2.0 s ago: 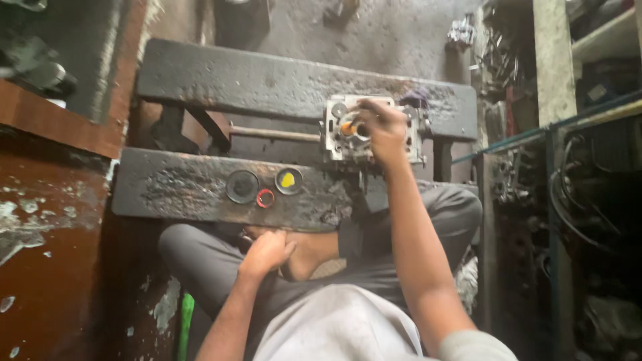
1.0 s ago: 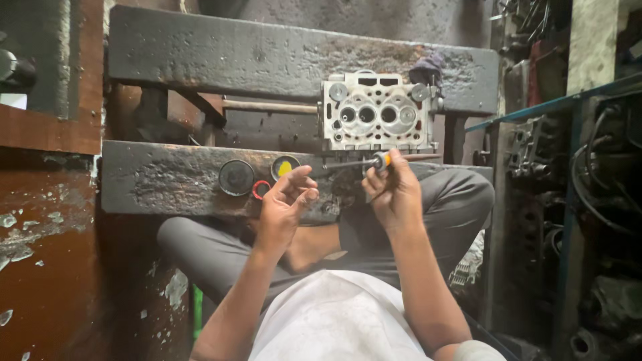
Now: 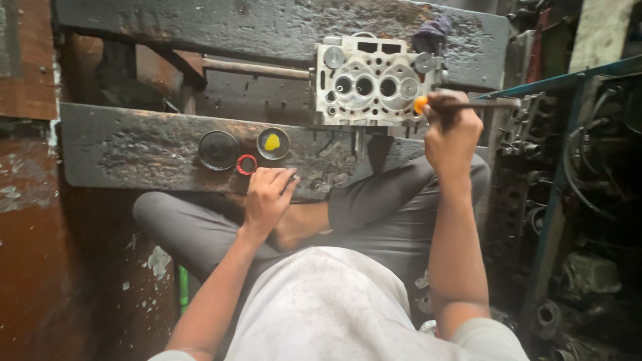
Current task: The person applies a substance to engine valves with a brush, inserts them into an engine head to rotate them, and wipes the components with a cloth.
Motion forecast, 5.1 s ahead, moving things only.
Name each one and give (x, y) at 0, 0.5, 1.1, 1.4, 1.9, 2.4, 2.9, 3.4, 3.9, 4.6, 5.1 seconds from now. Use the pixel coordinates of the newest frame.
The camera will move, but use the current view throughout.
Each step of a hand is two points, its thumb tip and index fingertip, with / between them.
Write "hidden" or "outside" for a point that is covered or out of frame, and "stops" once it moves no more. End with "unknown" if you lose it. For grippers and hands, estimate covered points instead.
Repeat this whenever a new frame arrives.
lapping stick with orange suction cup: (465, 104) (439, 134) (439, 88) (437, 82) (498, 119) (410, 159) (389, 191) (360, 177) (308, 172) (283, 192) (279, 206)
steel engine valve: (408, 89) (408, 89) (408, 89) (409, 94) (361, 141) (321, 165) (306, 157) stops
dirty grey rag: (331, 168) (331, 168) (331, 168) (331, 168) (331, 168) (331, 168) (331, 168) (337, 175) (343, 182) (351, 195) (311, 250)
left hand: (297, 183)/(294, 170) (295, 187)/(285, 169) (287, 186)/(274, 167) (288, 190)/(270, 165) (299, 183)/(294, 158) (292, 172)/(288, 164) (312, 163)/(309, 156) (330, 202)/(320, 163) (293, 191)/(287, 176) (261, 202)/(271, 178) (281, 231)/(298, 198)
right hand: (427, 111)/(433, 99) (401, 122)/(410, 117) (410, 95)/(415, 86) (413, 95)/(411, 85) (429, 132)/(442, 117) (369, 164)/(374, 156) (372, 180)/(368, 162) (355, 207)/(335, 182) (357, 187)/(343, 175) (379, 199)/(371, 190) (324, 251)/(311, 239)

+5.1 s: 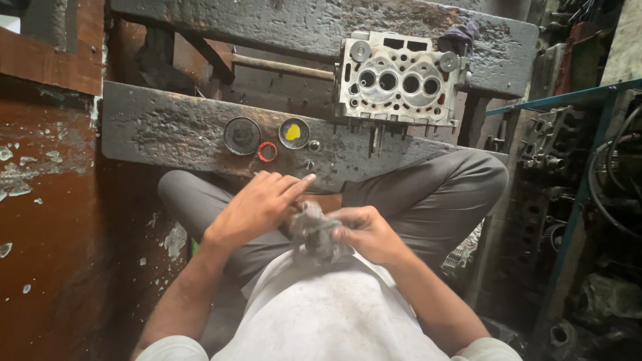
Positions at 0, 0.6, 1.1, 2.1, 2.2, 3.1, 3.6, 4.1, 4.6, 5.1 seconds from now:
lapping stick with orange suction cup: (290, 188) (283, 203) (285, 196) (293, 199) (290, 205) (209, 147) (222, 147) stops
dirty grey rag: (318, 234) (356, 200) (332, 221) (333, 212) (329, 210) (349, 206) (371, 187) (379, 186) stops
purple cloth: (458, 37) (458, 37) (458, 37) (458, 37) (458, 37) (458, 37) (458, 37) (463, 34) (496, 116) (379, 159)
left hand: (290, 210)/(309, 178) (293, 212)/(292, 184) (316, 213)/(317, 203) (304, 220)/(308, 213) (302, 225)/(305, 225) (252, 145)/(249, 140) (357, 193)/(350, 186) (359, 199)/(348, 166) (387, 183)/(376, 150) (355, 154)/(360, 135)
right hand: (331, 233)/(319, 221) (389, 208)/(382, 184) (341, 218)/(327, 201) (342, 219)/(327, 208) (348, 223)/(324, 214) (353, 200)/(345, 192) (490, 106)/(484, 106) (465, 64)/(472, 57) (532, 126)/(556, 108) (426, 192)/(425, 184)

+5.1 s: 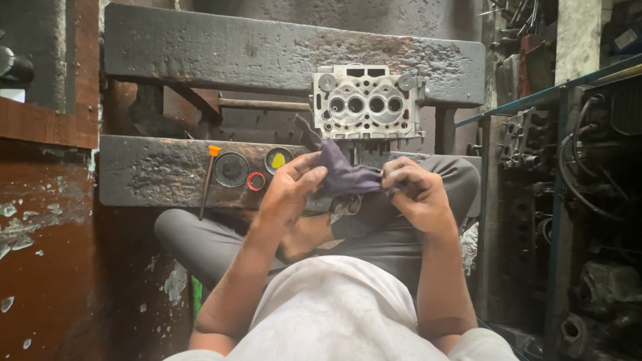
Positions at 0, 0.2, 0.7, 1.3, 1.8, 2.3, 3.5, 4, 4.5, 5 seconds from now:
steel engine valve: (293, 189) (293, 189) (293, 189) (293, 189) (293, 189) (292, 193) (294, 172) (279, 159) (262, 144) (215, 101)
purple cloth: (344, 172) (350, 174) (362, 143) (368, 163) (394, 192) (375, 174) (298, 217) (253, 167) (285, 184) (272, 161)
left hand: (322, 171)/(327, 154) (329, 170)/(329, 164) (385, 166)/(387, 156) (357, 63)/(358, 64) (304, 133)/(290, 128) (283, 185)/(280, 180) (315, 192)/(320, 196) (241, 153)/(237, 134) (281, 131)/(278, 160) (218, 112)/(253, 132)
right hand: (391, 197)/(386, 188) (405, 190)/(395, 186) (416, 186)/(395, 165) (398, 196)/(394, 178) (418, 159)/(414, 159) (404, 172)/(394, 142) (336, 213)/(316, 211) (316, 227)/(305, 223) (312, 212)/(295, 208) (313, 228)/(307, 225)

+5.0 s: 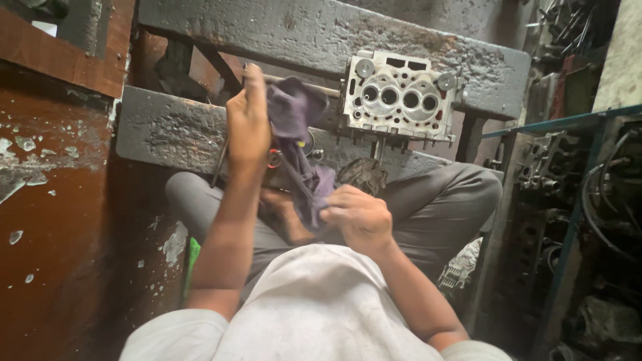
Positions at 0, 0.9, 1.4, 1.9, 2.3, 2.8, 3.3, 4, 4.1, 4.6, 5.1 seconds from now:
steel engine valve: (247, 70) (337, 176) (327, 165) (342, 178) (333, 172) (347, 169) (341, 182) (323, 167) (329, 172) (332, 184) (290, 56)
purple cloth: (299, 140) (339, 215) (338, 210) (338, 226) (333, 223) (334, 216) (337, 210) (329, 219) (330, 215) (329, 227) (368, 198)
left hand: (253, 80)/(283, 108) (347, 174)/(326, 164) (323, 152)/(325, 142) (337, 167)/(332, 155) (328, 168)/(328, 159) (352, 178)/(343, 165) (336, 189)/(349, 179) (321, 162)/(329, 149) (325, 168)/(329, 156) (336, 178)/(335, 166) (298, 48)/(289, 28)
right hand: (330, 216)/(325, 211) (345, 198)/(337, 178) (360, 200)/(367, 183) (346, 203)/(332, 174) (341, 207)/(344, 185) (344, 196)/(333, 192) (334, 207)/(325, 207) (344, 200)/(335, 176) (346, 200)/(338, 178) (342, 210)/(331, 203) (392, 184)/(375, 195)

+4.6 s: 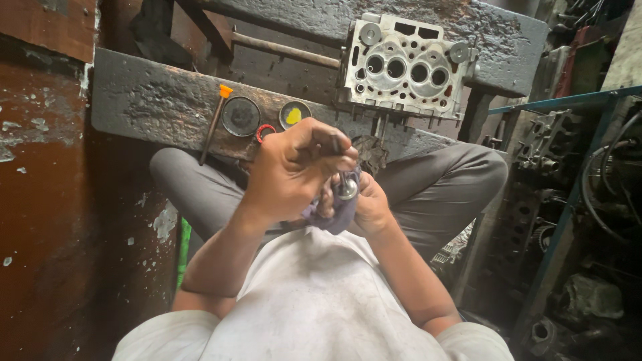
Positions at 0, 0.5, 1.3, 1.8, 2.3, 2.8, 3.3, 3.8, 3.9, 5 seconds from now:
steel engine valve: (341, 168) (290, 14) outside stops
steel engine valve: (318, 130) (318, 130) (318, 130) (324, 131) (316, 137) (306, 144) hidden hidden hidden (332, 157)
purple cloth: (333, 211) (376, 180) (395, 173) (366, 170) (365, 174) (328, 190) (296, 144) (303, 152) (310, 165) (347, 211)
left hand: (344, 161)/(344, 147) (301, 4)/outside (320, 83)/(320, 72) (308, 116)/(309, 113) (349, 171)/(353, 173) (332, 181)/(340, 175) (261, 100)/(278, 109) (284, 112)/(286, 132) (300, 126)/(277, 139) (327, 146)/(336, 139)
right hand: (347, 192)/(336, 185) (402, 165)/(383, 177) (416, 163)/(409, 152) (386, 153)/(378, 146) (380, 169)/(381, 152) (349, 199)/(338, 187) (351, 212)/(339, 210) (341, 207)/(329, 204) (350, 211)/(335, 210) (359, 199)/(355, 175)

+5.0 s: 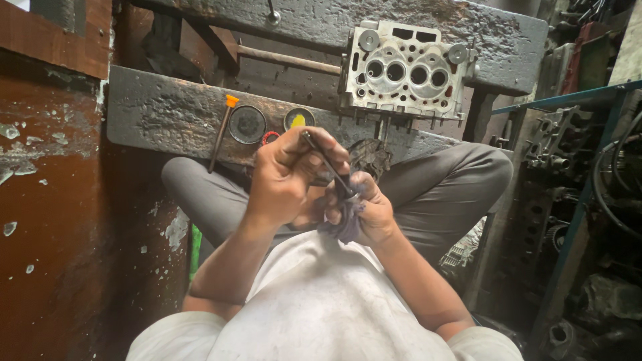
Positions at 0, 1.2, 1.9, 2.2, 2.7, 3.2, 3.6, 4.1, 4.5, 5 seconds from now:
steel engine valve: (329, 163) (327, 155) (255, 15) (255, 4) (251, 11) stops
purple cloth: (345, 216) (339, 206) (353, 193) (378, 203) (373, 203) (352, 165) (387, 144) (401, 50) (371, 67) (385, 108)
left hand: (323, 152)/(331, 146) (328, 147)/(327, 141) (275, 18)/(263, 7) outside (280, 11)/outside (319, 112)/(315, 106) (370, 182)/(373, 171) (286, 173)/(288, 160) (182, 182)/(188, 178) (180, 182)/(188, 176)
right hand: (357, 204)/(352, 180) (354, 197)/(353, 180) (372, 181)/(369, 149) (404, 193)/(399, 171) (398, 188)/(390, 171) (372, 188)/(362, 188) (405, 120)/(402, 103) (379, 79)/(387, 82) (385, 63)/(378, 71) (374, 79)/(374, 85)

